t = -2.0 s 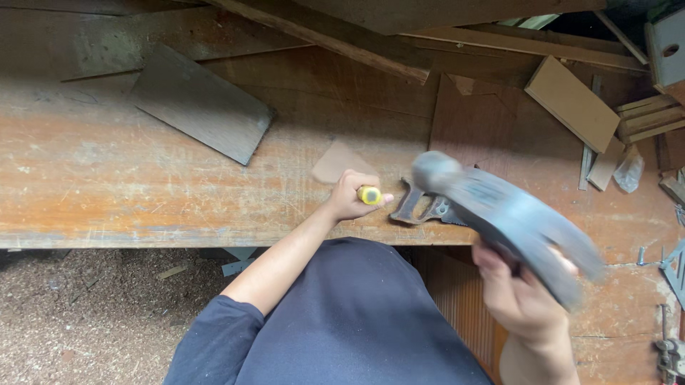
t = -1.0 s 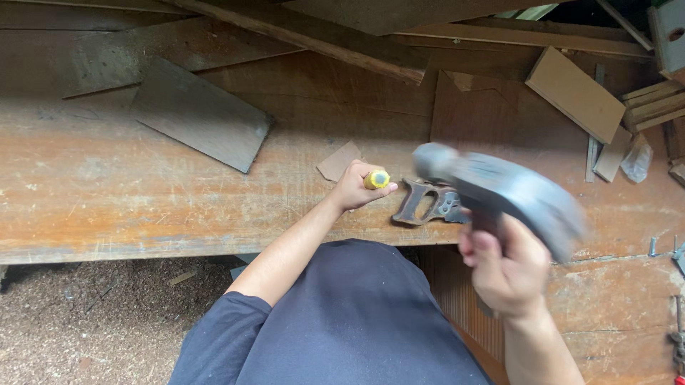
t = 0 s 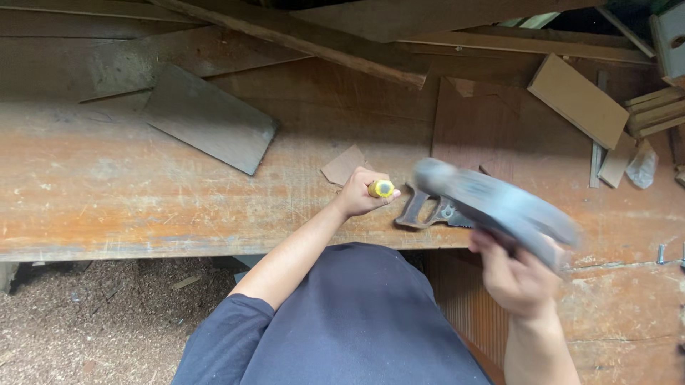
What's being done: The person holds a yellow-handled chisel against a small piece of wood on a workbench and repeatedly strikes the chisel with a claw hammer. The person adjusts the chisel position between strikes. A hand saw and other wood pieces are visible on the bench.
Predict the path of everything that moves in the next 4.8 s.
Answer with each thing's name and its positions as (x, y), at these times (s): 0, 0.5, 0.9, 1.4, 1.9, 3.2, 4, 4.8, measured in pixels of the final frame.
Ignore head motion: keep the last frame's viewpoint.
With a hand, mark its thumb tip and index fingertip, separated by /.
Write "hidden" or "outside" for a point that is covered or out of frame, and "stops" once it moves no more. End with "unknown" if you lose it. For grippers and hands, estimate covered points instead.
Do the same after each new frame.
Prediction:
yellow-handled chisel: (380, 188) (374, 187) (376, 195) (373, 194) (367, 195) (332, 176) (338, 190) (370, 190)
claw hammer: (497, 218) (449, 215) (456, 207) (451, 212) (431, 201) (401, 215) (397, 229) (397, 228)
small pale wood piece: (345, 168) (345, 168) (345, 168) (345, 168) (345, 168) (345, 168) (375, 199) (333, 192)
left hand: (399, 194)/(383, 198) (394, 197)/(390, 192) (396, 198)/(387, 200) (397, 202)/(388, 198) (387, 196)/(376, 201) (346, 182)/(344, 177) (360, 185)/(351, 198) (393, 199)/(379, 205)
right hand: (493, 232)/(492, 217) (436, 226)/(439, 209) (449, 219)/(458, 203) (449, 234)/(456, 223) (426, 210)/(423, 215) (401, 226)/(405, 225) (398, 239)/(400, 233) (397, 239)/(400, 233)

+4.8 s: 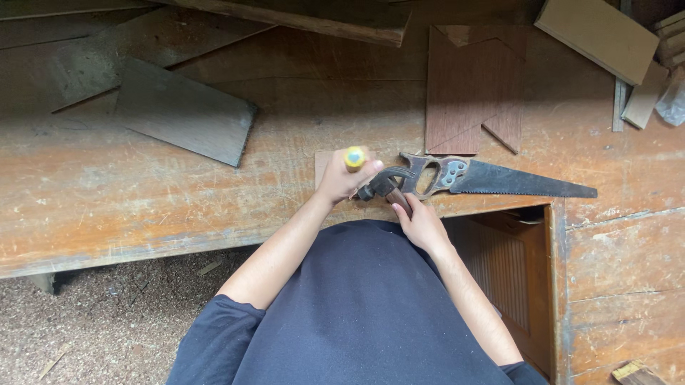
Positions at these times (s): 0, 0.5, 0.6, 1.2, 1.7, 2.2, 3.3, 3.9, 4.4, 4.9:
yellow-handled chisel: (354, 159) (355, 164) (356, 165) (355, 167) (354, 171) (364, 178) (356, 171) (351, 170) (363, 175) (359, 190)
claw hammer: (395, 195) (392, 187) (394, 190) (523, 193) (398, 202) (460, 202) (491, 220) (400, 191) (589, 260) (430, 181)
left hand: (379, 167)/(367, 175) (377, 171)/(369, 173) (376, 179)/(369, 178) (374, 171)/(363, 176) (376, 186)/(369, 179) (376, 185)/(368, 180) (374, 175)/(361, 177) (378, 180)/(374, 171) (376, 182)/(369, 173) (378, 186)/(366, 187)
right hand: (395, 206)/(400, 198) (390, 200)/(397, 187) (392, 207)/(396, 187) (490, 229)/(499, 193) (403, 230)/(404, 203) (441, 221)/(447, 206) (485, 224)/(484, 207) (407, 213)/(413, 191) (524, 261)/(521, 226) (418, 201)/(425, 189)

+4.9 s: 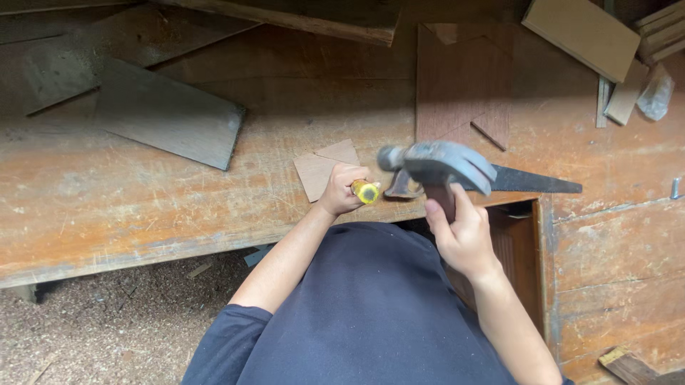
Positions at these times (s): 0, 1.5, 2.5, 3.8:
yellow-handled chisel: (364, 191) (330, 141) (352, 164) (359, 181)
claw hammer: (439, 184) (398, 197) (395, 185) (435, 214)
left hand: (382, 187)/(370, 188) (352, 143)/(349, 146) (374, 170)/(363, 171) (376, 191)/(369, 187)
right hand: (427, 204)/(434, 192) (395, 209)/(400, 202) (395, 197)/(400, 193) (426, 241)/(439, 222)

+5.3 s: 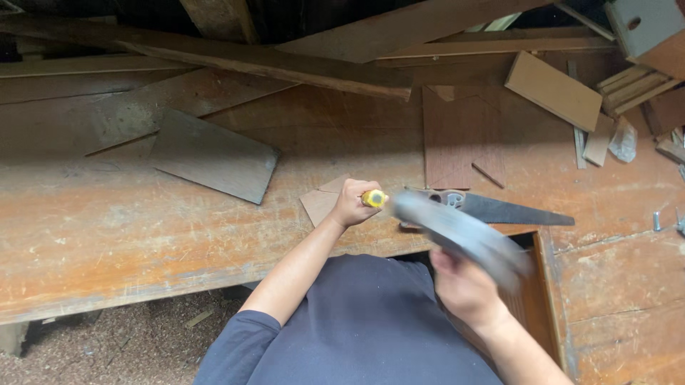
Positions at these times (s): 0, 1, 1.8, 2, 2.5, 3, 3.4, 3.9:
claw hammer: (458, 237) (540, 282) (540, 265) (578, 294) (441, 219) (574, 292) (443, 217) (506, 220)
right hand: (440, 251)/(442, 230) (474, 260)/(469, 247) (485, 261)/(493, 245) (526, 274)/(545, 259) (423, 227)/(435, 214) (590, 311)/(541, 265) (434, 237)/(444, 220) (487, 249)/(484, 223)

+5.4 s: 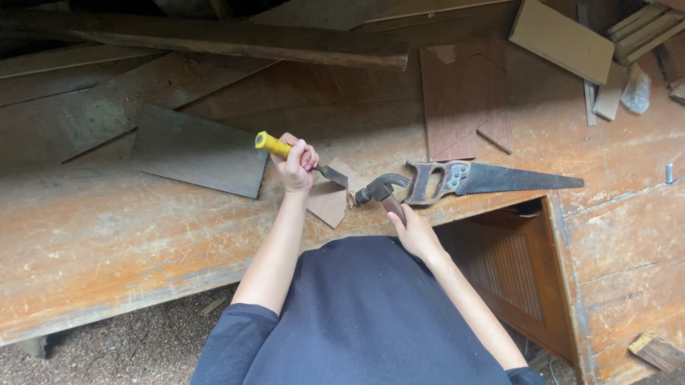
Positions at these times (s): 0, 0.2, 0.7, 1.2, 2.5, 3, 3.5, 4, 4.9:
yellow-handled chisel: (291, 153) (293, 160) (305, 181) (314, 185) (373, 195) (364, 192) (372, 191) (369, 185) (366, 189)
claw hammer: (390, 201) (391, 200) (390, 199) (392, 199) (528, 268) (425, 219) (559, 297) (415, 221) (424, 209)
left hand: (301, 142)/(297, 149) (305, 147)/(304, 156) (324, 174)/(320, 180) (337, 177)/(335, 185) (384, 193)/(377, 189) (382, 193)/(376, 187) (385, 190)/(380, 187) (388, 188)/(379, 187) (386, 194)/(381, 187)
right hand: (391, 213)/(396, 211) (390, 211)/(396, 210) (390, 211)/(396, 209) (392, 210)/(398, 208) (463, 247)/(465, 236) (418, 233)/(420, 219) (523, 298)/(482, 265) (409, 240)/(411, 225) (420, 231)/(425, 212)

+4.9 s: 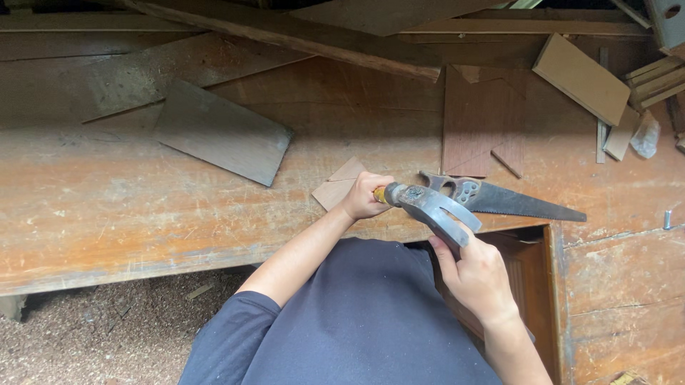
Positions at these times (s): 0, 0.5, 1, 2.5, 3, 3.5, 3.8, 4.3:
yellow-handled chisel: (380, 195) (383, 189) (377, 185) (366, 181) (345, 184) (297, 156) (300, 159) (327, 174)
claw hammer: (439, 218) (557, 281) (439, 208) (428, 208) (399, 199) (402, 195) stops
small pale wood piece: (337, 185) (337, 185) (337, 185) (330, 182) (356, 164) (367, 156) stops
left hand: (399, 202)/(395, 195) (398, 193)/(391, 191) (394, 195)/(390, 185) (386, 194)/(374, 185) (370, 180)/(361, 183) (295, 138)/(294, 149) (309, 147)/(306, 158) (348, 166)/(344, 175)
right hand: (433, 239)/(440, 222) (523, 285)/(539, 256) (438, 233)/(444, 214) (427, 221)/(425, 231) (401, 204)/(405, 208) (404, 202)/(405, 207) (405, 201)/(406, 202) (406, 200)/(406, 201)

